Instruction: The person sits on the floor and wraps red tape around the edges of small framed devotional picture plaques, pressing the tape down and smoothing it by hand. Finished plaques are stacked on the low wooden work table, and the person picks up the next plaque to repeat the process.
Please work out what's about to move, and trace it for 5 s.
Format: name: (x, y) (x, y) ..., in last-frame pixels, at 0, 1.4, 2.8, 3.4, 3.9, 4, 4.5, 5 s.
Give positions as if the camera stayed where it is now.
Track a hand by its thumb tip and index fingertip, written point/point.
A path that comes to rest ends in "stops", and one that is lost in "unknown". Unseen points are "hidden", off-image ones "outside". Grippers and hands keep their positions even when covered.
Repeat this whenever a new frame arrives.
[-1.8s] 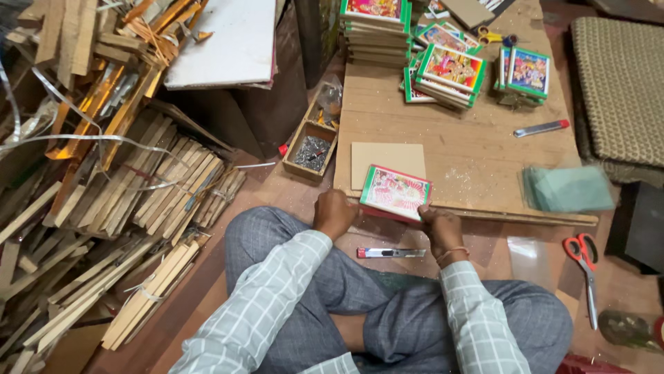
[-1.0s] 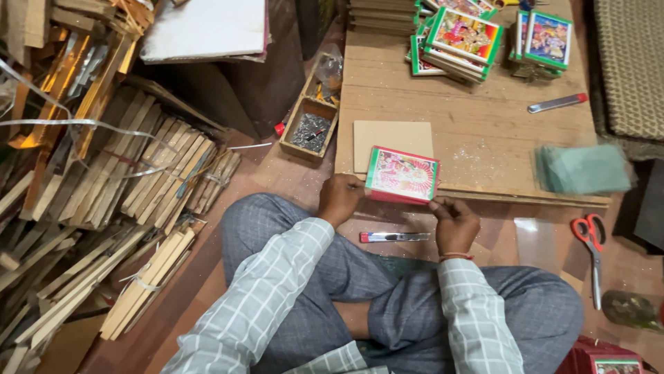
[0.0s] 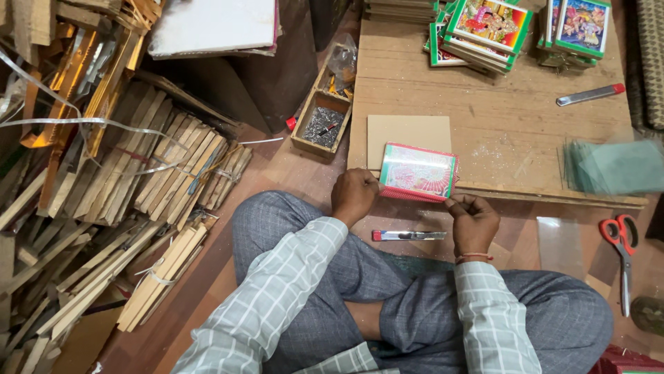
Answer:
red-edged devotional picture plaque: (417, 172) (422, 174) (428, 155) (427, 158) (419, 154) (417, 155) (416, 156) (426, 154)
red tape roll: hidden hidden hidden (464, 176) (474, 170) (475, 166) (473, 169) (460, 161)
left hand: (384, 185)/(376, 189) (386, 189)/(379, 196) (400, 138)/(398, 140) (401, 136)/(397, 142) (403, 133)/(399, 141) (402, 131)/(400, 138) (396, 150)/(405, 142) (392, 142)/(406, 132)
right hand: (449, 201)/(454, 197) (399, 191)/(463, 194) (450, 163)/(454, 159) (459, 153)/(459, 156) (422, 165)/(417, 144) (426, 159)/(422, 142) (417, 154)/(416, 146) (466, 150)/(474, 140)

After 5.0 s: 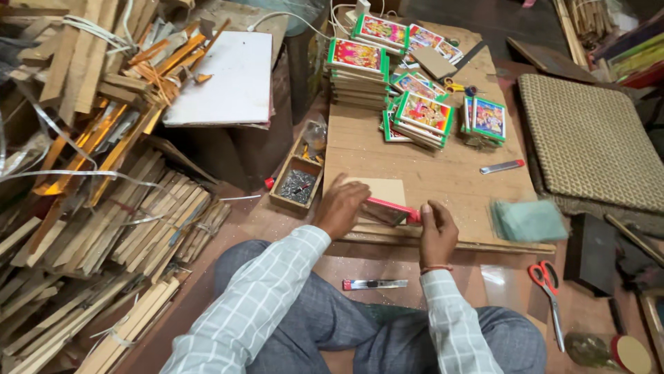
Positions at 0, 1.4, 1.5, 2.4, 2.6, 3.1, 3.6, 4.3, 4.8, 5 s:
red-edged devotional picture plaque: (386, 211) (370, 207) (371, 208) (382, 221) stops
red tape roll: (414, 217) hidden hidden (390, 263) (390, 267) hidden hidden hidden hidden hidden
left hand: (357, 201)/(369, 192) (352, 199)/(349, 192) (354, 197)/(348, 189) (385, 287)/(389, 268) (387, 286)/(390, 274) (359, 252)/(349, 253) (362, 250)/(358, 244) (362, 245)/(358, 246) stops
right hand: (418, 208)/(424, 200) (400, 213)/(400, 202) (400, 211)/(397, 205) (399, 242)/(394, 242) (397, 241)/(396, 244) (397, 239)/(397, 241) (401, 260)/(405, 251) (400, 256)/(403, 253) (399, 257)/(402, 252) (401, 257)/(405, 246)

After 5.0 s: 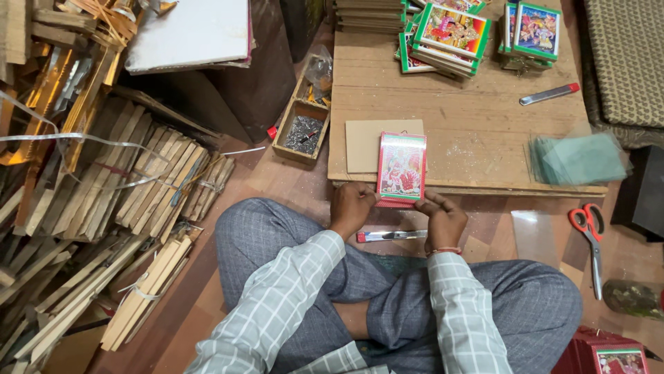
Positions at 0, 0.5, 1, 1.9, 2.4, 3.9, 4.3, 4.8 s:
red-edged devotional picture plaque: (402, 169) (403, 166) (408, 165) (408, 165) (408, 165) (414, 164) (421, 169) (455, 157)
utility knife with red and blue end: (392, 236) (392, 236) (392, 236) (421, 229) (380, 236) (388, 261) stops
left hand: (378, 195)/(373, 199) (383, 198)/(383, 201) (388, 197)/(388, 202) (396, 194)/(397, 195) (397, 196)/(399, 196) (373, 145)/(376, 125) (382, 134)/(382, 108) (418, 133)/(404, 122)
right hand: (422, 204)/(426, 193) (391, 198)/(427, 187) (449, 203)/(442, 204) (442, 226)/(451, 221) (412, 245)/(417, 217) (402, 198)/(413, 189) (426, 204)/(428, 206) (469, 194)/(471, 186)

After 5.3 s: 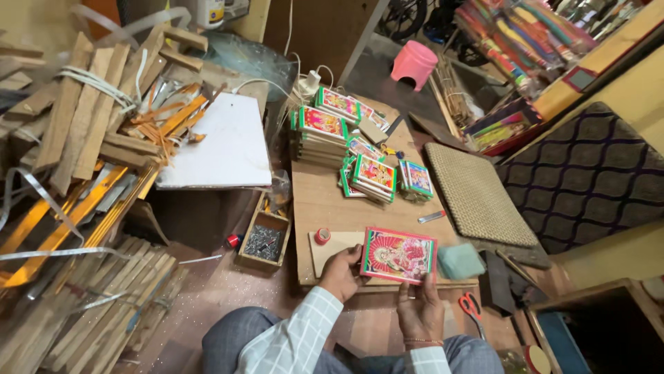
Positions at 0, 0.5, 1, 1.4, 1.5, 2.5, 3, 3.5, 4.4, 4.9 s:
red-edged devotional picture plaque: (398, 257) (369, 254) (362, 263) (357, 266) (355, 268) (344, 262) (340, 260) (345, 286) (332, 320) (380, 320)
left hand: (357, 245)/(362, 248) (366, 240)/(361, 239) (358, 250)/(356, 252) (356, 254)/(351, 255) (354, 256)/(351, 257) (346, 244)/(339, 239) (339, 254)/(335, 246) (344, 251)/(344, 251) (336, 271)/(340, 278) (364, 334)/(368, 327)
right hand: (432, 275)/(429, 269) (384, 254)/(383, 246) (386, 256)/(382, 256) (380, 260)/(377, 262) (378, 262)/(375, 263) (358, 260)/(358, 251) (354, 258)/(361, 253) (378, 272)/(383, 254) (376, 292)/(369, 288) (430, 316)/(424, 308)

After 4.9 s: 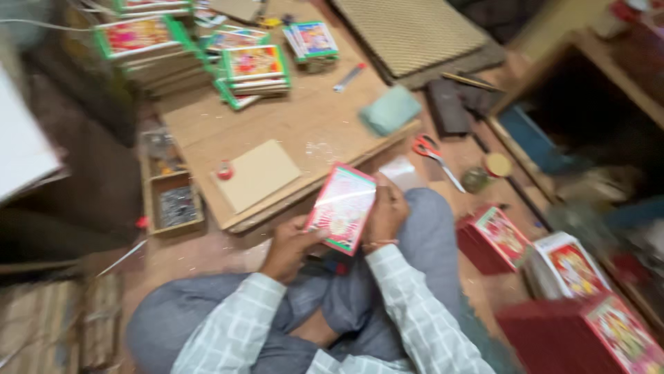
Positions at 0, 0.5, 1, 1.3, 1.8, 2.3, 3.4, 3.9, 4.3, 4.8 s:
red-edged devotional picture plaque: (341, 209) (335, 194) (343, 238) (340, 244) (313, 261) (427, 229) (496, 233) hidden hidden hidden
green-edged devotional picture plaque: (254, 62) (254, 62) (254, 62) (254, 62) (254, 62) (254, 62) (254, 62) (254, 62) (254, 62) (248, 75)
left hand: (323, 232)/(328, 222) (316, 222)/(317, 218) (305, 239)/(306, 234) (302, 237)/(303, 236) (295, 236)/(307, 241) (275, 227)/(299, 232) (282, 235)/(294, 238) (291, 235)/(295, 239) (277, 203)/(265, 189) (263, 93)/(263, 59)
right hand: (381, 182)/(376, 177) (381, 186)/(379, 179) (325, 265)/(320, 199) (322, 266)/(328, 203) (338, 298)/(335, 227) (427, 256)/(449, 212) (489, 265)/(515, 225) (420, 167)/(431, 151) (310, 164)/(316, 153) (300, 172)/(304, 161)

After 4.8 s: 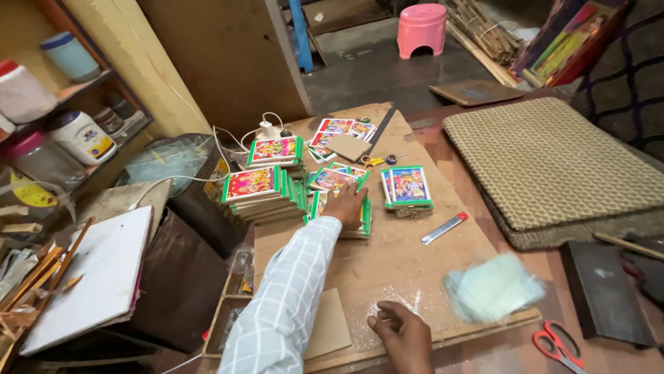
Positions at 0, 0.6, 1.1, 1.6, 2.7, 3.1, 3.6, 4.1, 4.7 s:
red tape roll: (277, 313) (277, 313) (277, 313) (277, 313) (283, 301) stops
green-edged devotional picture plaque: (340, 208) (349, 186) (365, 267) (337, 337) (326, 341) stops
left hand: (357, 219)/(365, 189) (360, 207)/(355, 163) (371, 261)/(338, 227) (329, 361)/(328, 347) (298, 307)/(286, 286) (307, 309)/(297, 291) (356, 364)/(345, 323) (312, 335)/(357, 318) (302, 330)/(346, 321)
right hand: (371, 319)/(380, 305) (381, 310)/(389, 296) (406, 301)/(421, 275) (381, 331)/(378, 323) (535, 298)/(547, 308) (546, 286)/(552, 287) (445, 369)/(451, 359) outside outside

